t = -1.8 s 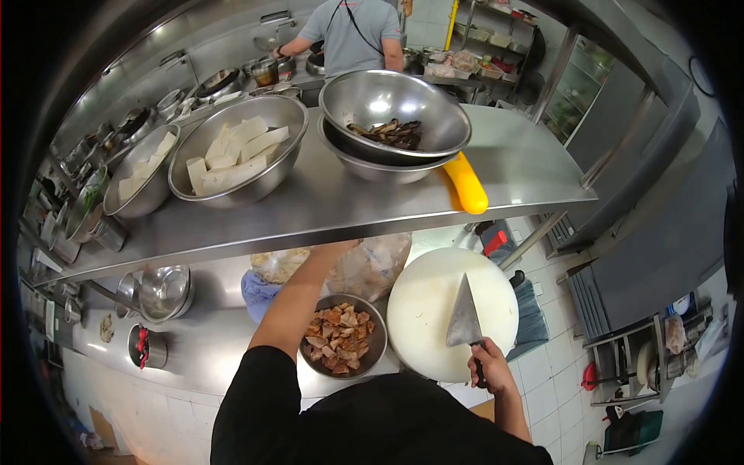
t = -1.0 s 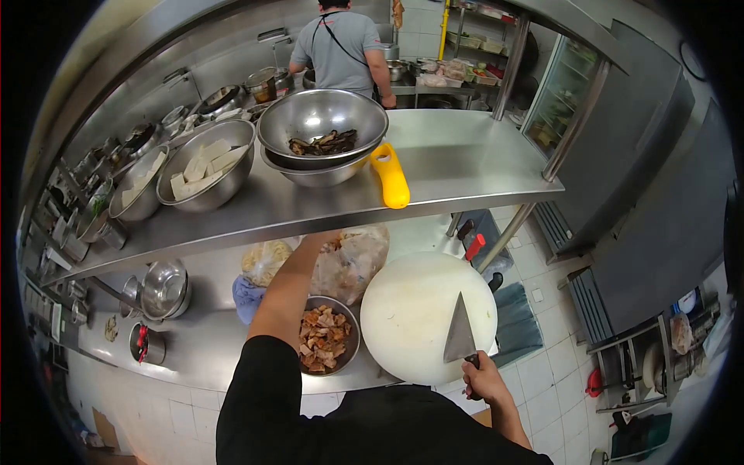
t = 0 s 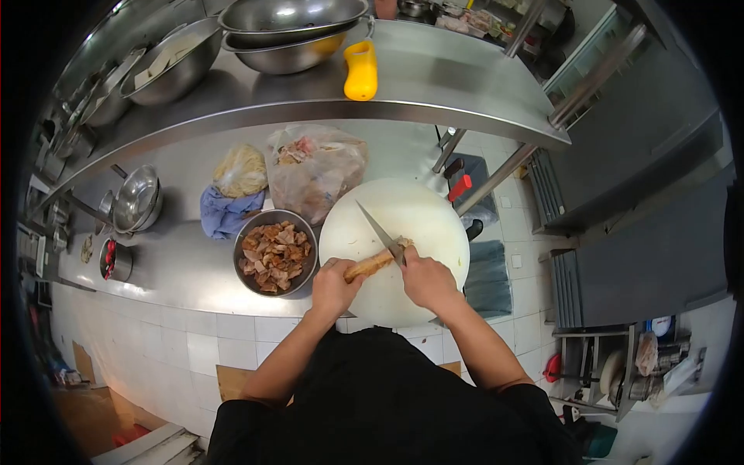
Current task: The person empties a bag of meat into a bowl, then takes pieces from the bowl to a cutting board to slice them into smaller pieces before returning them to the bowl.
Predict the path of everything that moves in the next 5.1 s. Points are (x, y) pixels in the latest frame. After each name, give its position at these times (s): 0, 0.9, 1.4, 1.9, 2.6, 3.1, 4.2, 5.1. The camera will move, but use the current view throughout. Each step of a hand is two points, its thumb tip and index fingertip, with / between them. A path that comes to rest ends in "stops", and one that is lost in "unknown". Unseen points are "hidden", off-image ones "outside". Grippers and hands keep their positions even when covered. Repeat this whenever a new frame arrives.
large kitchen knife with black handle: (387, 239) (361, 250) (392, 239) (350, 238) (396, 244) (391, 244) (388, 239) (386, 238)
long golden-brown strip of meat: (375, 262) (369, 266) (363, 271) hidden hidden hidden hidden hidden
left hand: (362, 275)/(352, 263) (352, 285)/(346, 278) (351, 286)/(348, 267) (356, 251)/(348, 228) (290, 144)/(285, 142) (281, 140)/(279, 133) (375, 275)/(368, 251) (375, 273)/(368, 255)
right hand: (403, 259)/(410, 248) (378, 264)/(385, 253) (409, 262)/(409, 260) (357, 267)/(357, 268) (394, 267)/(395, 270) (392, 270)/(394, 267) (402, 262)/(412, 255) (400, 261)/(411, 255)

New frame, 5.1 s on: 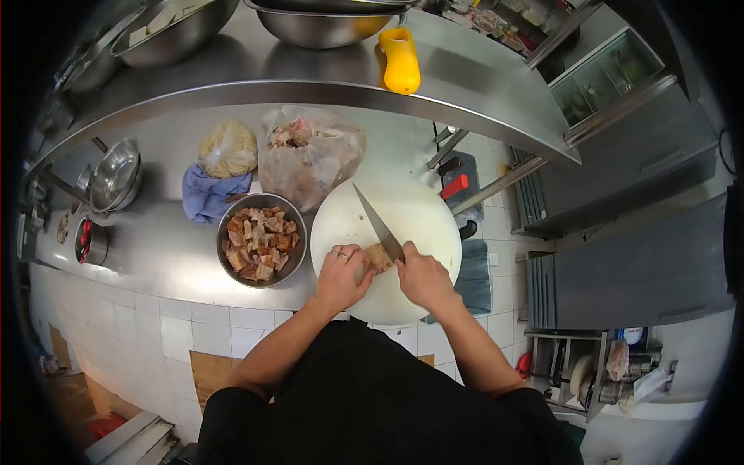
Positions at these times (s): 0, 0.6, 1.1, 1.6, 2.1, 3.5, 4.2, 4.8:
large kitchen knife with black handle: (385, 235) (386, 237) (401, 215) (396, 217) (389, 236) (380, 244) (380, 239) (375, 235)
left hand: (370, 270)/(365, 251) (369, 271)/(366, 254) (370, 271)/(365, 255) (362, 268)/(355, 254) (368, 272)/(365, 259) (370, 270)/(367, 256) (368, 273)/(364, 262) (387, 251)/(387, 220)
right hand: (398, 259)/(409, 254) (399, 262)/(410, 254) (405, 251)/(417, 243) (402, 256)/(411, 240) (401, 257)/(405, 255) (394, 272)/(403, 268) (397, 253)/(402, 252) (381, 263)/(380, 269)

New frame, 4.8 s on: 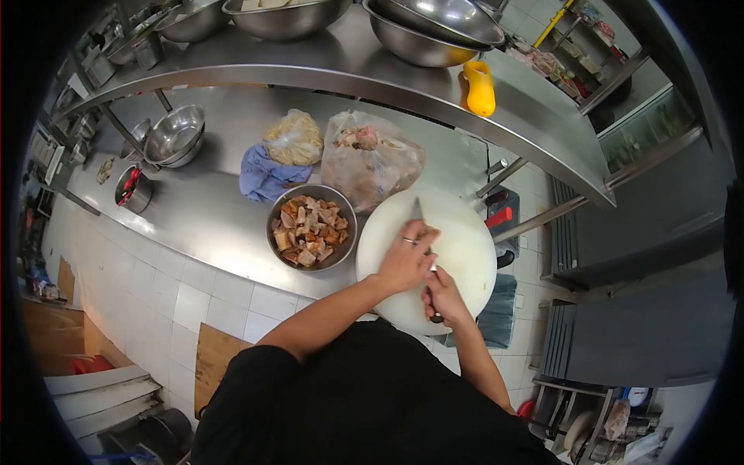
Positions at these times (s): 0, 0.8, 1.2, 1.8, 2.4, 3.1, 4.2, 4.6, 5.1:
large kitchen knife with black handle: (423, 244) (436, 240) (436, 239) (454, 222) (448, 250) (408, 235) (454, 235) (465, 249) (440, 262)
pale pink piece of meat: hidden hidden hidden (417, 260) (415, 262) (333, 237) hidden hidden hidden
left hand: (431, 261)/(436, 232) (406, 201)/(398, 198) (386, 168)/(388, 157) (407, 260)/(418, 253) (400, 270)/(408, 253) (338, 202)/(348, 186) (412, 253)/(410, 236) (415, 280)/(419, 266) (422, 281)/(424, 274)
right hand: (424, 271)/(421, 277) (432, 260)/(431, 266) (433, 259)/(432, 266) (459, 257)/(466, 245) (457, 273)/(457, 278) (411, 258)/(410, 263) (463, 269)/(472, 254) (469, 286)/(480, 270) (452, 280)/(459, 280)

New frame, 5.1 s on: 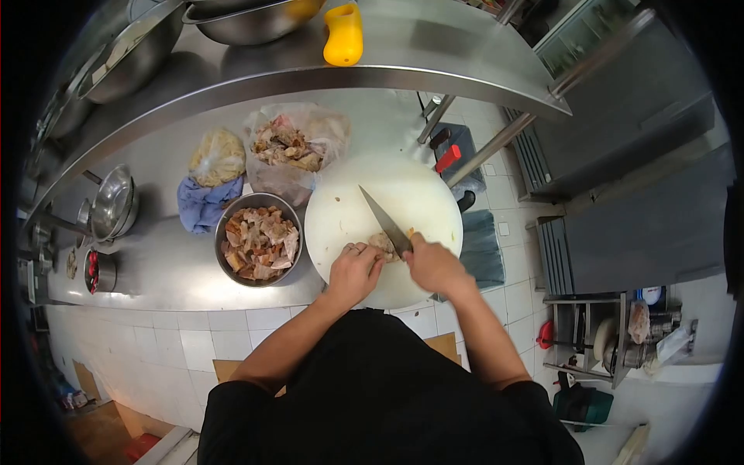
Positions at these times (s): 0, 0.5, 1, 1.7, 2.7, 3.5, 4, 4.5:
large kitchen knife with black handle: (392, 230) (379, 235) (449, 254) (372, 217) (388, 211) (378, 202) (390, 208) (438, 232)
light brown chunk of meat: (384, 248) (377, 249) (401, 244) hidden hidden hidden hidden hidden
small pinkish piece of meat: hidden hidden hidden hidden hidden (354, 229) (364, 233) (411, 239)
left hand: (379, 257)/(379, 249) (369, 263)/(367, 254) (394, 255)/(397, 223) (270, 204)/(262, 185) (257, 127)/(256, 124) (344, 224)/(335, 222) (344, 239)/(339, 224) (392, 252)/(374, 208)
right hand: (410, 246)/(419, 242) (396, 259)/(406, 249) (451, 269)/(449, 276) (374, 240)/(376, 246) (388, 234)/(391, 242) (394, 239)/(400, 223) (404, 231)/(402, 236) (445, 250)/(444, 256)

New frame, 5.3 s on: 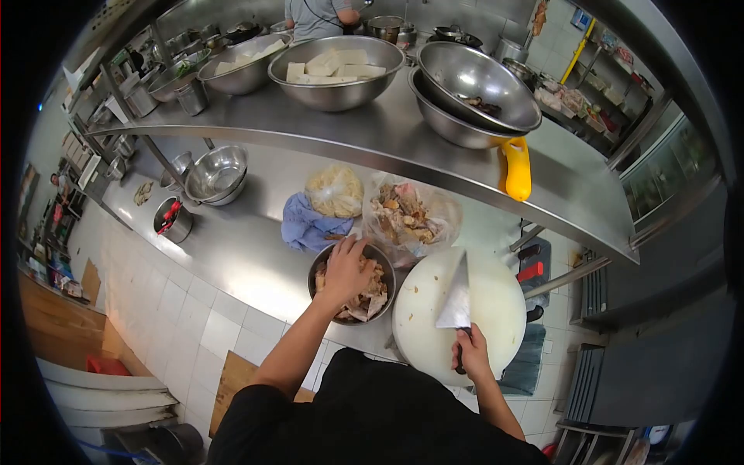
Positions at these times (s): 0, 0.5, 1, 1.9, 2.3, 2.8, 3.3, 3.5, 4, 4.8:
large kitchen knife with black handle: (457, 305) (468, 299) (464, 303) (468, 301) (468, 301) (467, 302) (490, 270) (457, 289) (458, 294) (444, 293)
narrow brown piece of meat: hidden hidden hidden hidden hidden (407, 219) (449, 304) (444, 306) (447, 311) (440, 319)
left hand: (371, 257)/(363, 236) (393, 228)/(383, 212) (369, 213)/(360, 206) (404, 247)/(403, 240) (399, 240)/(405, 224) (414, 237)/(402, 219) (445, 308)/(436, 292) (441, 307)/(436, 296) (439, 313)/(436, 302) (439, 318)/(437, 315)
right hand: (454, 327)/(453, 328) (463, 323)/(464, 323) (460, 325)/(463, 324) (461, 327)/(464, 323) (461, 327)/(464, 324) (463, 328)/(465, 321) (483, 316)/(493, 301) (470, 311)/(477, 306) (470, 312)/(478, 303) (453, 319)/(461, 314)

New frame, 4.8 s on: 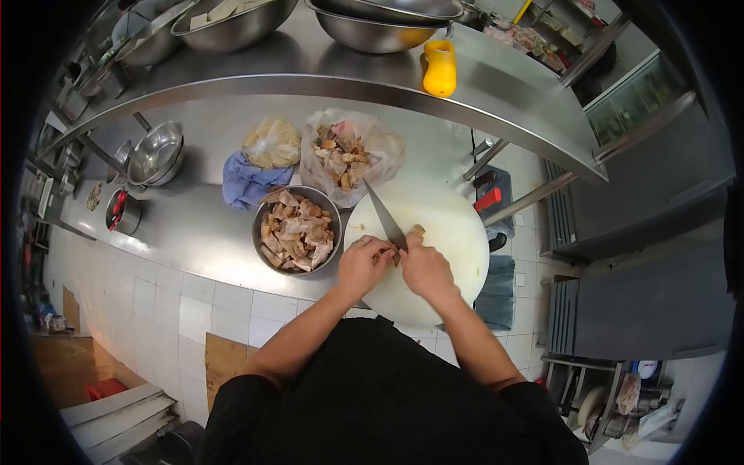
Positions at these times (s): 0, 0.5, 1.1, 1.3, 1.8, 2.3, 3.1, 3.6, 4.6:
large kitchen knife with black handle: (391, 226) (436, 257) (361, 226) (402, 228) (415, 226) (411, 226) (434, 208) (434, 222) (421, 243)
narrow brown piece of meat: (391, 255) (411, 247) hidden hidden hidden hidden hidden hidden hidden
piece of meat with golden skin: hidden hidden hidden hidden hidden hidden (408, 237) (409, 239) (406, 259)
left hand: (390, 254)/(387, 250) (416, 260)/(418, 219) (329, 216)/(308, 196) (328, 193)/(313, 171) (343, 177)/(331, 152) (342, 168)/(334, 145) (399, 218)/(387, 223) (404, 238)/(402, 222) (391, 261)/(397, 249)
right hand: (405, 253)/(414, 247) (443, 275)/(444, 279) (368, 245)/(368, 244) (405, 249)/(405, 251) (414, 250)/(415, 255) (413, 251)/(413, 252) (438, 250)/(448, 235) (447, 244)/(452, 235) (436, 263)/(441, 257)

